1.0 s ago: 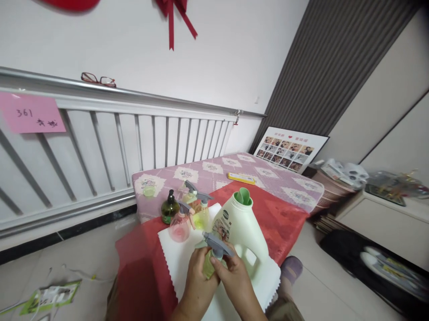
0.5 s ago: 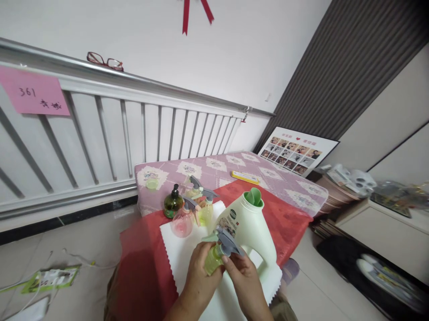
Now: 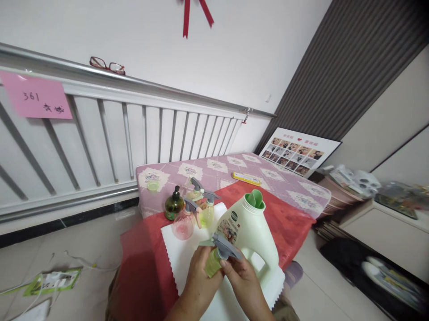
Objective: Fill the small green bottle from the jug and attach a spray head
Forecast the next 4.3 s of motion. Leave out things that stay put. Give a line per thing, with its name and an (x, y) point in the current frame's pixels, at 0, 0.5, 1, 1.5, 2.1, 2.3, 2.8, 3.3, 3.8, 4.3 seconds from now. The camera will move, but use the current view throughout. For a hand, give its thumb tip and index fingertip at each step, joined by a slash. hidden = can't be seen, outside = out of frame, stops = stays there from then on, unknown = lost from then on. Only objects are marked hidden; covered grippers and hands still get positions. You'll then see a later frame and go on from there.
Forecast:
small light green bottle: (212, 264) (213, 265) (210, 276) (214, 278) (219, 282) (219, 280) (221, 280) (215, 279) (216, 279) (207, 274)
grey and green trigger spray head: (225, 247) (225, 247) (223, 251) (219, 254) (216, 252) (216, 252) (216, 252) (223, 259) (227, 258) (220, 256)
left hand: (219, 263)/(219, 247) (219, 266)/(218, 248) (214, 274)/(208, 244) (225, 264)/(216, 253) (217, 261)/(212, 248) (215, 261)/(210, 250) (217, 263)/(213, 251) (216, 265)/(215, 254) (218, 261)/(219, 246) (207, 281)/(208, 248)
right hand: (221, 258)/(216, 245) (218, 259)/(219, 248) (215, 261)/(214, 252) (216, 261)/(218, 260) (222, 272)/(217, 254) (220, 268)/(217, 255) (219, 272)/(220, 260) (256, 277)/(243, 274) (227, 269)/(214, 251) (215, 263)/(217, 245)

